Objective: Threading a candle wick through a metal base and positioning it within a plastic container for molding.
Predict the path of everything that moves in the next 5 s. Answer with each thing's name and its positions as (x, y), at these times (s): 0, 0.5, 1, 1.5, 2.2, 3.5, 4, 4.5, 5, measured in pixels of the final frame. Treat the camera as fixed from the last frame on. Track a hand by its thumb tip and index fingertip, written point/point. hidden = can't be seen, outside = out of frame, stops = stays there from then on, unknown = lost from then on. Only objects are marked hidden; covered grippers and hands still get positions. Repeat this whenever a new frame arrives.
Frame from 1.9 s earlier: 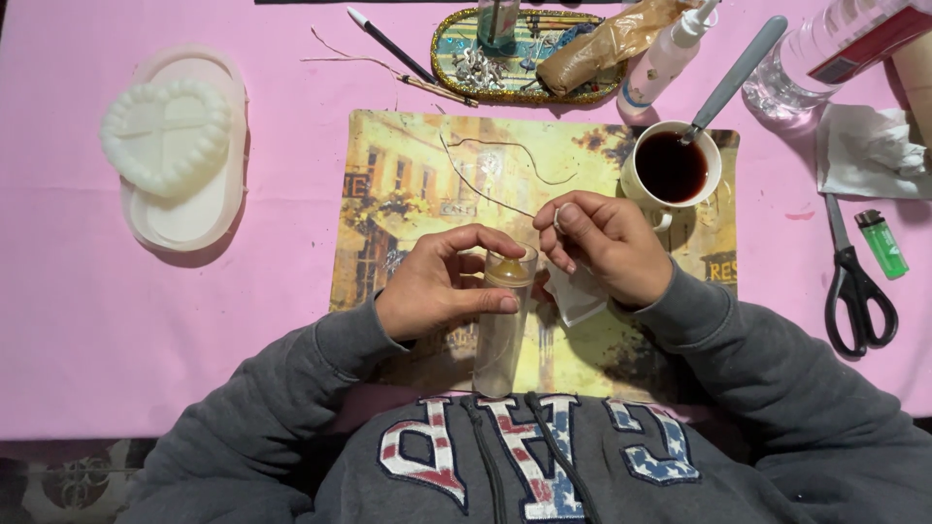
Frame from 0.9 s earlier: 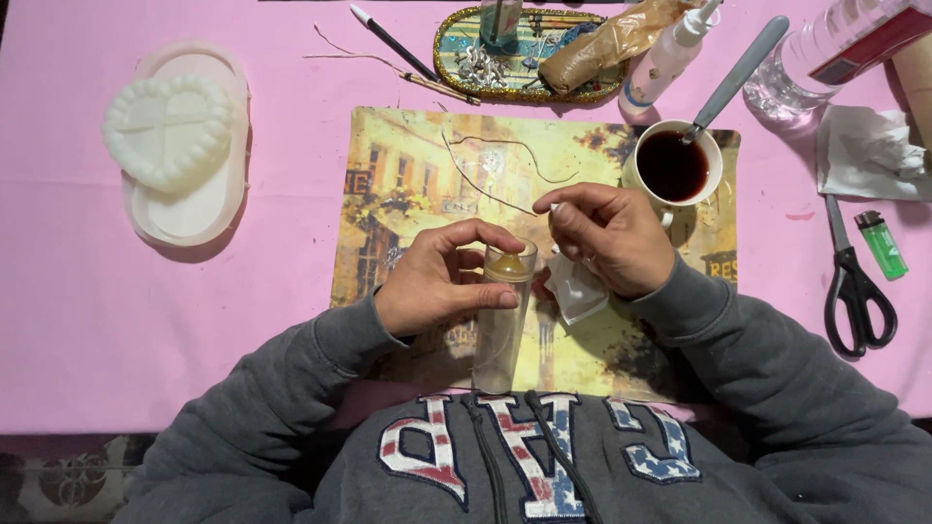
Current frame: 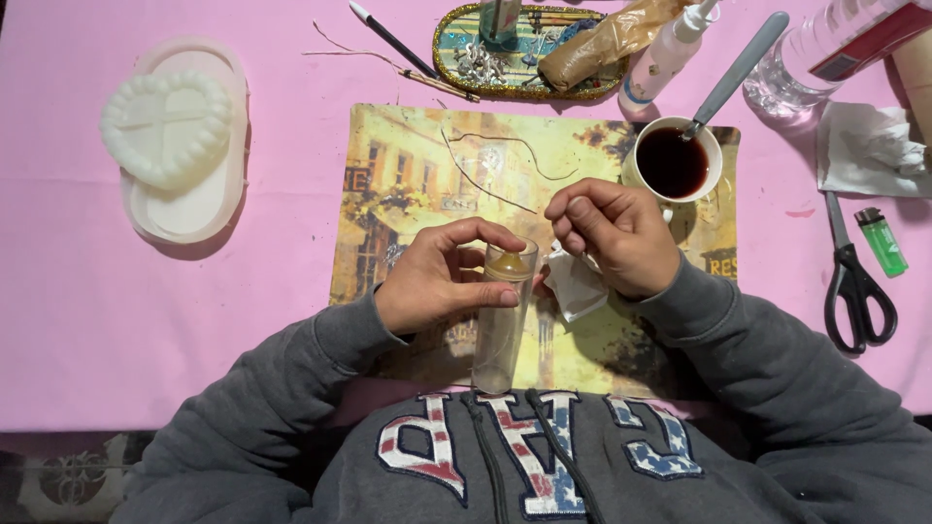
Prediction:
clear plastic candle mold tube with wick: (501, 319) (502, 319) (502, 318) (500, 320) (500, 319) (500, 321) (499, 317) (500, 315) (503, 274)
right hand: (573, 202)/(553, 212) (568, 203)/(552, 199) (573, 201)/(551, 200) (568, 208)/(548, 207) (555, 222)/(539, 202) (575, 208)/(558, 217) (571, 204)/(556, 211) (563, 221)/(551, 207) (572, 212)/(570, 198)

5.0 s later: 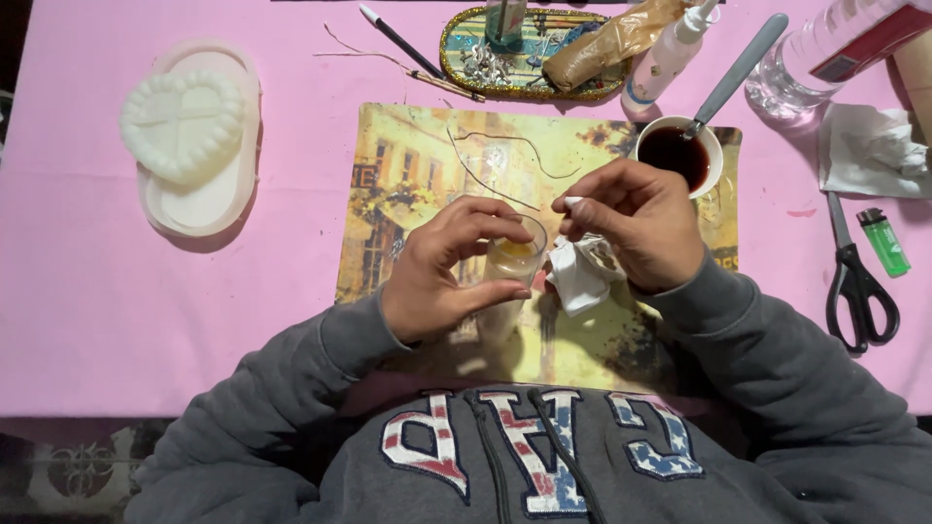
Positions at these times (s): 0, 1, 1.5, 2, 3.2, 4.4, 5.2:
small lump of white putty: (572, 202) (529, 246) (524, 255) (525, 251) (519, 259) (521, 263) (517, 266)
left hand: (522, 295)/(527, 238) (526, 294)/(519, 222) (526, 298)/(525, 237) (522, 301)/(517, 246) (526, 296)/(523, 244) (516, 283)/(515, 242) (532, 274)/(505, 238)
right hand: (578, 211)/(576, 197) (540, 255)/(542, 233) (554, 275)/(538, 250) (552, 278)/(531, 250) (558, 275)/(528, 249) (547, 277)/(536, 244) (548, 274)/(529, 250)

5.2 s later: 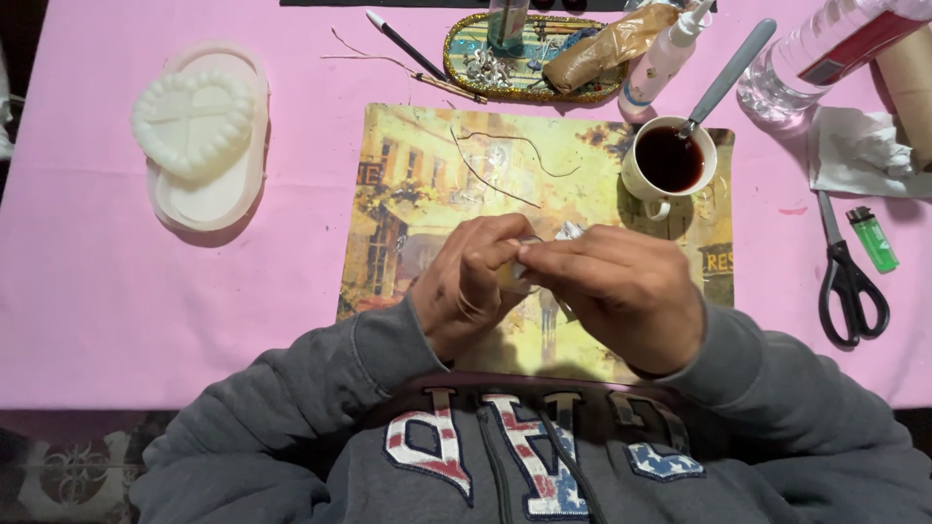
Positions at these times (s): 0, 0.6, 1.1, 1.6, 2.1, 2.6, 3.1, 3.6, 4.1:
clear plastic candle mold tube with wick: (511, 275) (519, 283) (520, 278) (477, 290) (474, 308) (479, 310) stops
small lump of white putty: (518, 269) hidden hidden hidden hidden hidden hidden (545, 279) hidden
left hand: (533, 277)/(507, 241) (535, 298)/(485, 221) (529, 317)/(546, 243) (534, 304)/(557, 217) (536, 306)/(568, 275) (520, 293)/(585, 282) (529, 289)/(574, 277) (533, 297)/(571, 278) (520, 279)/(578, 299)
right hand: (549, 277)/(530, 253) (562, 290)/(534, 270) (592, 275)/(536, 263) (572, 248)/(547, 240) (580, 276)/(547, 264) (580, 278)/(556, 275) (584, 281)/(557, 273) (586, 285)/(563, 277) (588, 288)/(564, 290)

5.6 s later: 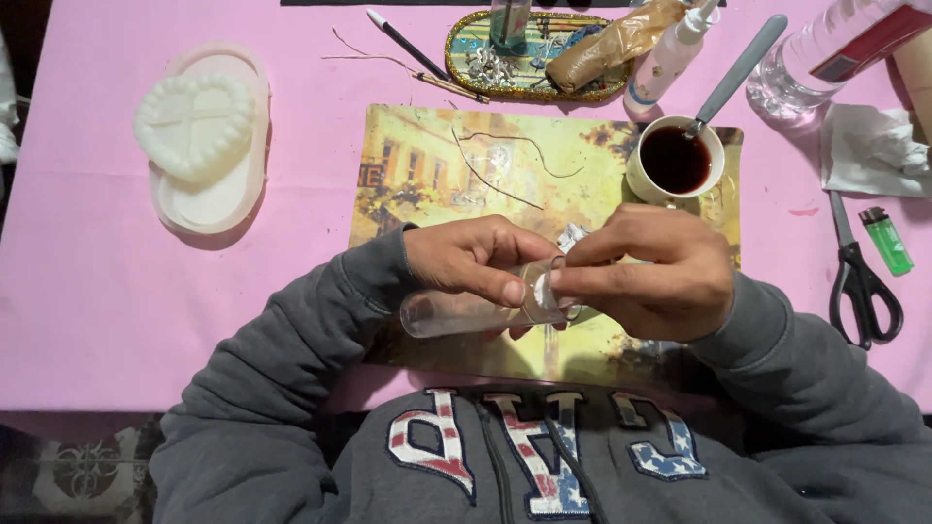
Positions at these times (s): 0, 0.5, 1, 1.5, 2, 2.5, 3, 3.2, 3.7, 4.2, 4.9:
clear plastic candle mold tube with wick: (484, 307) (479, 299) (483, 287) (482, 289) (480, 288) (483, 293) (480, 272) (482, 286) (484, 271) (482, 277) (480, 281)
small lump of white putty: (542, 290) (537, 277) (550, 251) (548, 252) (547, 254) (556, 251) (565, 247) hidden hidden hidden (564, 256)
left hand: (521, 300)/(573, 295) (524, 279)/(568, 281) (515, 304)/(555, 254) (518, 243)/(579, 253) (474, 268)/(576, 251) (497, 259)/(550, 301) (498, 227)/(544, 249) (505, 238)/(551, 272) (500, 228)/(551, 251) (510, 226)/(534, 291) (505, 234)/(541, 283)
right hand: (578, 289)/(564, 280) (566, 281)/(551, 263) (592, 246)/(571, 221) (600, 256)/(560, 254) (596, 261)/(571, 248) (601, 261)/(561, 261) (614, 238)/(582, 241) (606, 266)/(575, 260) (602, 233)/(574, 221) (591, 245)/(574, 229) (608, 253)/(578, 253)

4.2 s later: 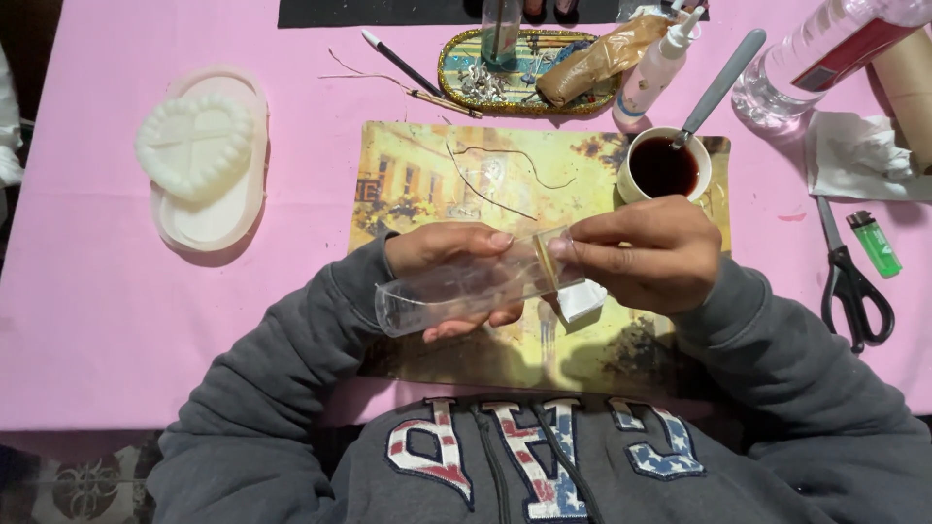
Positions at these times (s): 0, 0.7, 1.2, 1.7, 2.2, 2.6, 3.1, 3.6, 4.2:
small lump of white putty: hidden (556, 263) (566, 253) (565, 234) (565, 237) (566, 240) (566, 243) (561, 249) (556, 241)
left hand: (504, 236)/(529, 298) (499, 243)/(536, 290) (490, 244)/(533, 273) (494, 212)/(537, 262) (488, 225)/(546, 255) (501, 246)/(538, 254) (490, 233)/(545, 254) (494, 226)/(542, 270) (476, 244)/(540, 252)
right hand: (582, 252)/(565, 237) (598, 260)/(569, 260) (598, 247)/(582, 246) (600, 241)/(578, 223) (586, 252)/(569, 228) (574, 258)/(582, 237) (601, 246)/(587, 233) (604, 243)/(576, 242) (592, 242)/(574, 222)

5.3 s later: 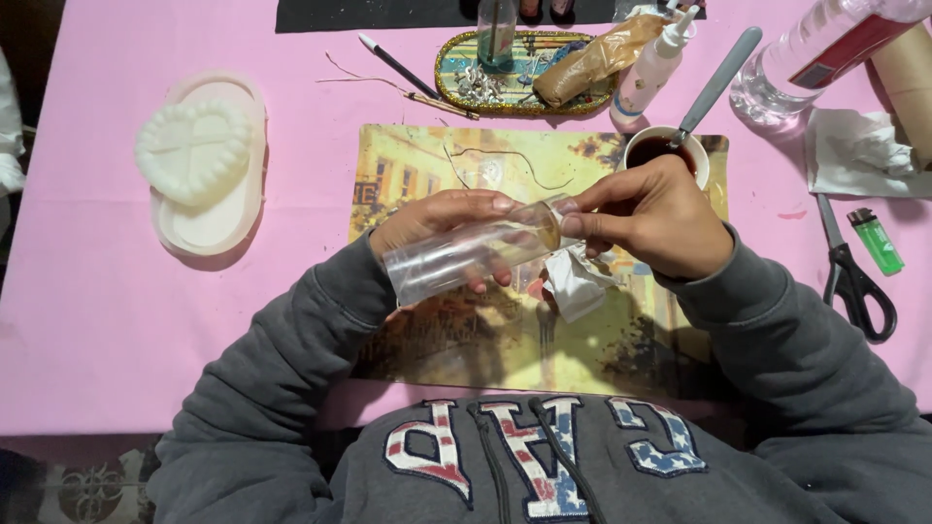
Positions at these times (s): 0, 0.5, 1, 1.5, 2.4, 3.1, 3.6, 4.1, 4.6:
clear plastic candle mold tube with wick: (479, 252) (478, 251) (475, 241) (517, 374) (515, 288) (476, 259) (459, 238) (483, 246) (524, 246)
small lump of white putty: (559, 221) (563, 217) (564, 214) (553, 237) (530, 285) (533, 276) (517, 245) (451, 188) hidden
left hand: (491, 201)/(529, 215) (492, 198)/(536, 217) (468, 159)/(534, 201) (536, 282)/(546, 240) (531, 284)/(530, 239) (525, 271)/(530, 233) (506, 246)/(506, 207) (507, 223)/(488, 187) (480, 291)/(489, 230)
right hand: (569, 222)/(562, 211) (573, 222)/(567, 215) (572, 232)/(565, 208) (536, 282)/(520, 282) (562, 315)/(578, 292) (565, 334)/(584, 300) (552, 310)/(561, 276) (535, 263)/(538, 179) (560, 262)/(543, 182)

